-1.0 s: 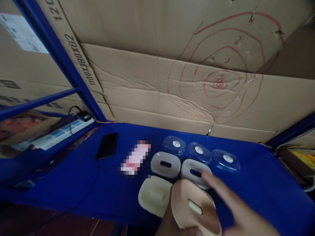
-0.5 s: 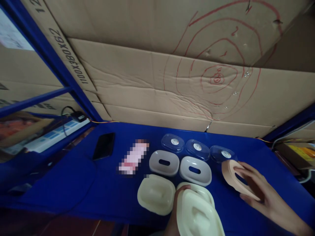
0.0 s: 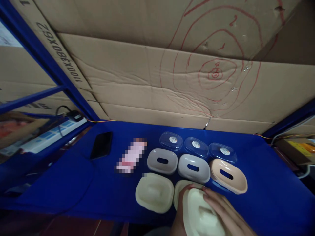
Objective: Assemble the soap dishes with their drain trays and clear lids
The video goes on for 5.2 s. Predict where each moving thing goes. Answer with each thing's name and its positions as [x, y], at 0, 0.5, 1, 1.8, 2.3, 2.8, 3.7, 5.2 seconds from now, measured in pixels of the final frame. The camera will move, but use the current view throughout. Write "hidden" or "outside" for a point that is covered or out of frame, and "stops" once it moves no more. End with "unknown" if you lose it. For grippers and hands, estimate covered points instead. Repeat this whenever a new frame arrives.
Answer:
peach drain tray: [228, 176] [228, 176] [222, 156] [220, 150] stops
cream soap dish base: hidden [232, 203] [226, 181] [232, 173] stops
cream soap dish base: [185, 192] [185, 192] [200, 185] [202, 181] stops
cream soap dish base: [155, 192] [155, 192] [162, 180] [168, 176] [165, 175] [151, 185] hidden hidden
gray drain tray: [162, 161] [162, 161] [165, 154] [166, 151] [165, 150] [165, 151] [155, 181] [149, 184]
light gray drain tray: [194, 168] [194, 168] [195, 156] [194, 151] [191, 154] stops
clear lid with sticker: [171, 141] [171, 141] [171, 141] [172, 136] [171, 136] [171, 136] [168, 136] [159, 187]
clear lid with sticker: [196, 147] [196, 147] [197, 141] [194, 136] stops
clear lid with sticker: [223, 153] [223, 153] [220, 141] [217, 137] stops

